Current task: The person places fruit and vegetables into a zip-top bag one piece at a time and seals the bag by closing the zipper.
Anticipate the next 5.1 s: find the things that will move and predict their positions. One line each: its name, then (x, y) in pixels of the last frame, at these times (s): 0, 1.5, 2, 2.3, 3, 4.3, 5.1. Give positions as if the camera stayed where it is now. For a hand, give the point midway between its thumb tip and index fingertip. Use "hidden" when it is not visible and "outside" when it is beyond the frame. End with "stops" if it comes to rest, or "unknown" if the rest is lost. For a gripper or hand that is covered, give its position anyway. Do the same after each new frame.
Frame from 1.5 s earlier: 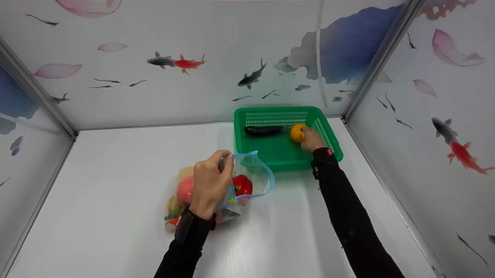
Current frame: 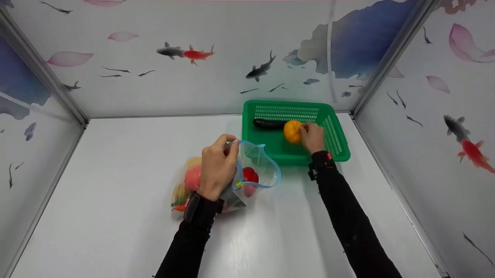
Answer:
yellow bell pepper: (294, 131) hidden (238, 165) stops
left hand: (241, 143) (249, 137) (239, 137) (238, 136) (236, 136) (238, 143) (233, 145)
right hand: (303, 127) (240, 167) (258, 156) (287, 131) (277, 135) (282, 122) (282, 134)

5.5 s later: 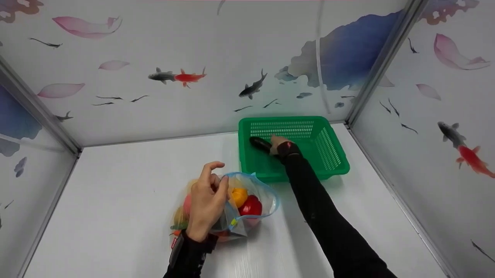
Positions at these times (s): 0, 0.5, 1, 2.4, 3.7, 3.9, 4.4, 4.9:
clear zip-top bag of produce: (226, 209) (226, 208) (228, 209) (222, 206) (258, 190) (247, 187) (229, 182) (229, 187)
yellow bell pepper: (238, 196) (238, 196) (238, 196) (217, 191) (271, 181) (260, 177) (236, 173) (245, 174)
dark purple eggplant: (268, 147) (277, 124) (280, 190) hidden (241, 189) (233, 184) (203, 185) hidden
left hand: (231, 172) (235, 168) (245, 165) (215, 153) (215, 173) (208, 166) (186, 164) (186, 163)
right hand: (275, 149) (290, 130) (294, 180) (250, 172) (302, 148) (302, 149) (250, 158) (188, 164)

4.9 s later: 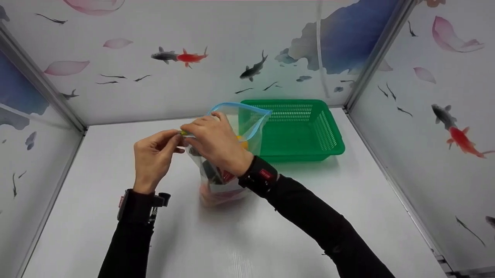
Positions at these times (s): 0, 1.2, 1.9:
yellow bell pepper: (242, 143) (231, 147) hidden
left hand: (188, 135) (166, 140) unknown
right hand: (190, 136) (268, 125) unknown

